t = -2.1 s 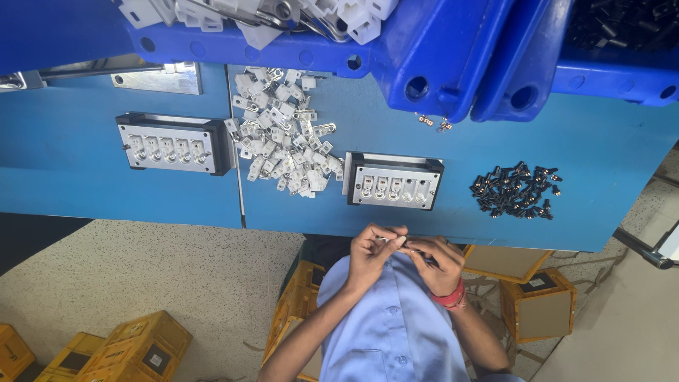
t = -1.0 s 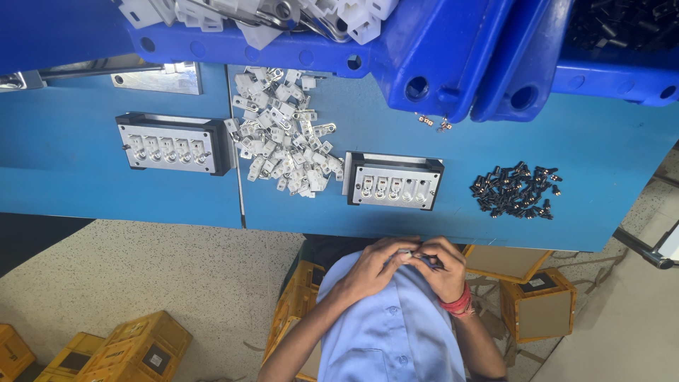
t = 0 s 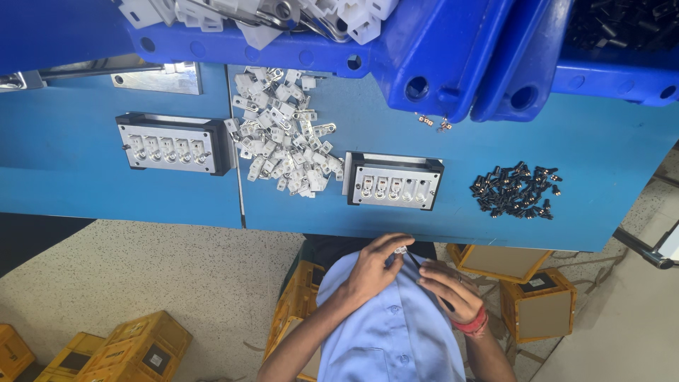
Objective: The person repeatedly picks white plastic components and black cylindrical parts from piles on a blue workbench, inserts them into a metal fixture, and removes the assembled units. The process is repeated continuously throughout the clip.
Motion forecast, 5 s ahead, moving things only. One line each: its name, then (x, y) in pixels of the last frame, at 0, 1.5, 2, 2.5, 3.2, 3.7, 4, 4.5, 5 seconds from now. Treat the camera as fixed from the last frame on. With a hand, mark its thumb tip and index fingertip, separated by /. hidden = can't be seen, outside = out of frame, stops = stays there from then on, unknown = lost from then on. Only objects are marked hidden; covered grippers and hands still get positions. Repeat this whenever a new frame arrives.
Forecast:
black tweezers: (426, 276) (435, 280) (463, 265) (491, 220) (481, 226) (433, 260) (426, 255) (424, 274) (437, 266)
white plastic component: (401, 249) (406, 240) (410, 188) stops
white plastic component: hidden hidden hidden hidden (375, 236) (403, 239) (409, 253) (399, 241) (396, 232)
left hand: (398, 256)/(411, 239) (397, 245)/(407, 225) (416, 201)/(410, 176) (342, 187)/(350, 172) (382, 237)/(377, 229) (393, 247)/(407, 227) (399, 261)/(413, 245) (397, 246)/(406, 230) (399, 247)/(404, 218)
right hand: (422, 286)/(422, 279) (421, 273)/(423, 268) (456, 261)/(462, 260) (478, 212)/(486, 204) (457, 215)/(475, 203) (411, 262)/(419, 254) (404, 258)/(415, 248) (420, 285)/(423, 280) (424, 261)/(423, 249)

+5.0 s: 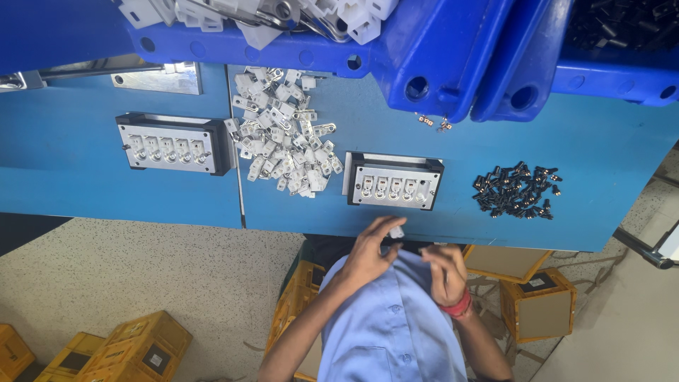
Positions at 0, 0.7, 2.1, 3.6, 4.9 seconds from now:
black tweezers: (437, 265) (445, 208) (438, 223) (419, 210) (422, 215)
five-slot metal fixture plate: (395, 187) (395, 187) (395, 187) (168, 146) (169, 148)
five-slot metal fixture plate: hidden hidden (169, 189) (169, 189) (321, 234)
white plastic component: (396, 231) (424, 190) (424, 190) hidden hidden
left hand: (399, 247)/(404, 218) (390, 236)/(389, 220) (396, 218)/(397, 207) (174, 164)/(179, 155) (355, 264)/(337, 216)
right hand: (424, 260)/(423, 249) (417, 204)/(435, 185) (423, 209)/(433, 215) (417, 201)/(425, 210) (416, 206)/(423, 210)

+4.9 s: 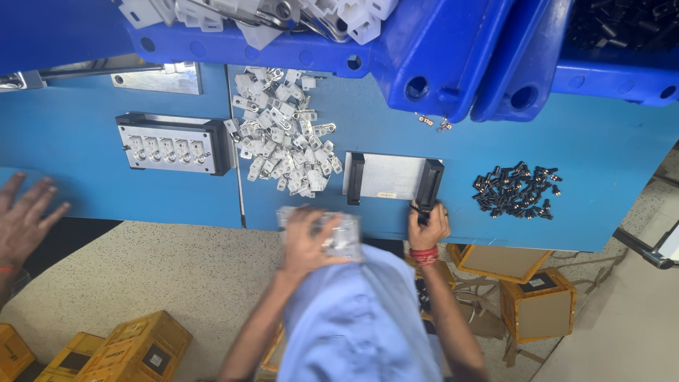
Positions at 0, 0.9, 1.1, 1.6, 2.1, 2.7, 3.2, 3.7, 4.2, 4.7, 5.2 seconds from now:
black tweezers: (421, 214) (417, 223) (417, 222) (416, 217) (416, 217) (463, 235) (564, 221) (483, 230) (441, 230) (435, 259) (411, 280)
five-slot metal fixture plate: (320, 233) (395, 187) stops
white plastic component: hidden hidden hidden hidden hidden (323, 213) (324, 214) (340, 213) (355, 230) (410, 244) (377, 245)
pile of white plastic components: (283, 133) (283, 133) (283, 133) (290, 137) (286, 161) (287, 161) (295, 162) stops
bunch of black cylindrical parts: hidden hidden hidden hidden hidden hidden (535, 210) (462, 208) (449, 198) stops
left hand: (354, 264)/(337, 216) (425, 214)/(425, 164) (422, 218)/(418, 168) (318, 53)/(293, 42) (336, 136)/(327, 125) (342, 125)/(325, 115) (348, 220)/(326, 210) (342, 218)/(339, 211) (357, 235)/(360, 225) (408, 249)/(415, 233) (382, 251)/(385, 235)
right hand: (415, 206)/(422, 210) (411, 216)/(422, 217) (412, 213)/(426, 218) (413, 206)/(421, 212) (413, 205)/(422, 213) (456, 230)/(451, 227) (569, 214)/(566, 211) (475, 218)/(475, 208) (430, 225)/(438, 217) (420, 260)/(424, 247) (401, 282)/(400, 276)

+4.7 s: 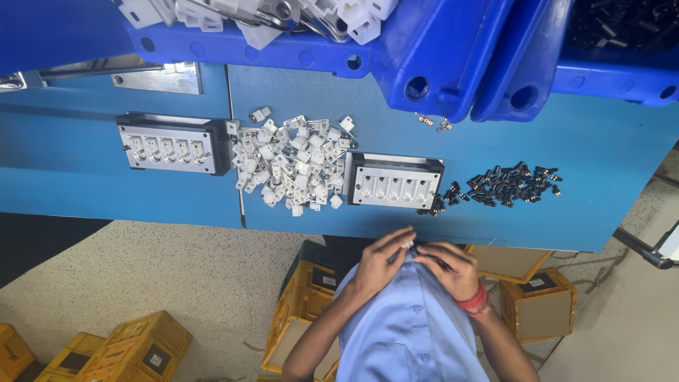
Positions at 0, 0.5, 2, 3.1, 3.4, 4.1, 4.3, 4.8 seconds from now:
black tweezers: (433, 259) (409, 280) (436, 224) (414, 255) (402, 286) (414, 278) (418, 255) (427, 204)
white plastic component: (408, 244) (375, 245) (423, 190) stops
white plastic component: hidden hidden (363, 243) (386, 248) (372, 247) (376, 237) (398, 245) (410, 188)
left hand: (407, 249)/(413, 233) (380, 251)/(383, 235) (368, 247)/(359, 241) (397, 252)/(396, 237) (380, 252)/(382, 236) (386, 251)/(389, 228) (387, 268)/(387, 235) (322, 214)/(330, 200)
right hand: (418, 260)/(422, 247) (399, 282)/(399, 276) (419, 220)/(422, 210) (410, 249)/(403, 243) (397, 294)/(399, 292) (402, 273)/(398, 263) (397, 251)/(404, 233) (413, 202)/(424, 185)

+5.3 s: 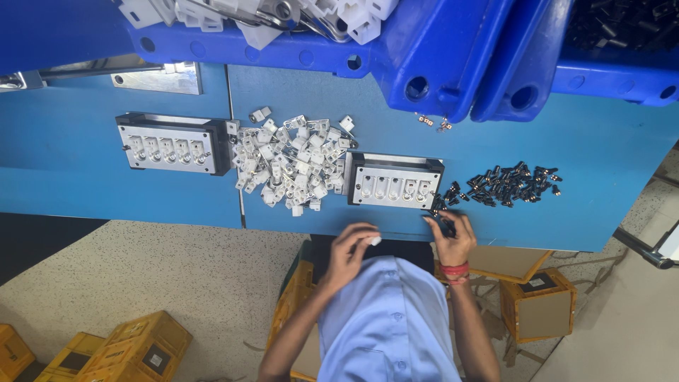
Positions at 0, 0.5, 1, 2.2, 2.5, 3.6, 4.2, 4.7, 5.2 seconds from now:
black tweezers: (446, 226) (418, 258) (399, 276) (422, 212) (459, 229) (399, 252) (407, 276) (429, 266) (444, 247)
white plastic component: (373, 240) (396, 251) (372, 245) (396, 188) stops
white plastic component: hidden hidden hidden hidden (337, 216) (373, 243) (384, 244) (381, 187) (382, 187)
left hand: (371, 238)/(376, 232) (390, 253)/(400, 235) (373, 250)/(381, 233) (321, 214)/(319, 203) (338, 223)/(335, 211) (376, 248)/(382, 232) (380, 253)/(392, 237) (385, 201)/(382, 175) (328, 203)/(314, 192)
right hand: (430, 219)/(441, 213) (398, 259)/(407, 252) (399, 283)/(395, 275) (405, 204)/(416, 189) (442, 219)/(450, 211) (395, 246)/(393, 237) (402, 282)/(399, 271) (416, 267)/(421, 263) (434, 237)/(434, 228)

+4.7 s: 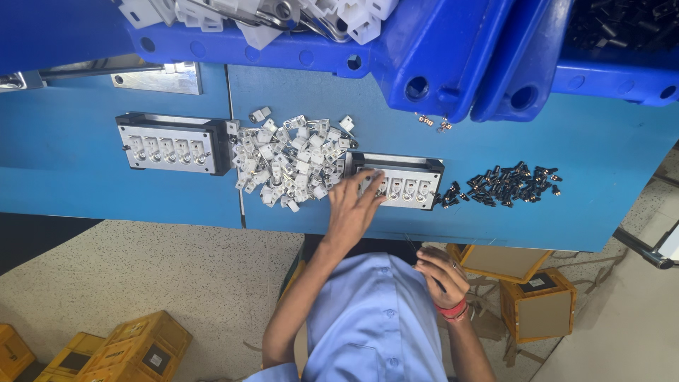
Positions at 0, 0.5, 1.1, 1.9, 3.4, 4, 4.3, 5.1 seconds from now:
black tweezers: (429, 265) (443, 247) (439, 219) (413, 256) (434, 252) (450, 219) (449, 219) hidden
five-slot metal fixture plate: (396, 187) (396, 187) (396, 187) (396, 187) (396, 187) (287, 213) (92, 153) (101, 149)
white plastic component: hidden hidden (347, 229) (379, 246) (368, 185) hidden hidden hidden
left hand: (384, 200)/(381, 174) (328, 202)/(313, 192) (355, 232)/(342, 228) (384, 251)/(387, 237) (368, 212)/(367, 199) (290, 236)/(281, 212) (97, 167)/(99, 150) (555, 192)/(574, 140)
right hand: (416, 266)/(420, 262) (434, 237)/(434, 228) (421, 211)/(436, 206) (397, 249)/(397, 242) (427, 250)/(429, 245) (447, 217)/(446, 214) (445, 216)/(446, 212) (445, 233)/(443, 231)

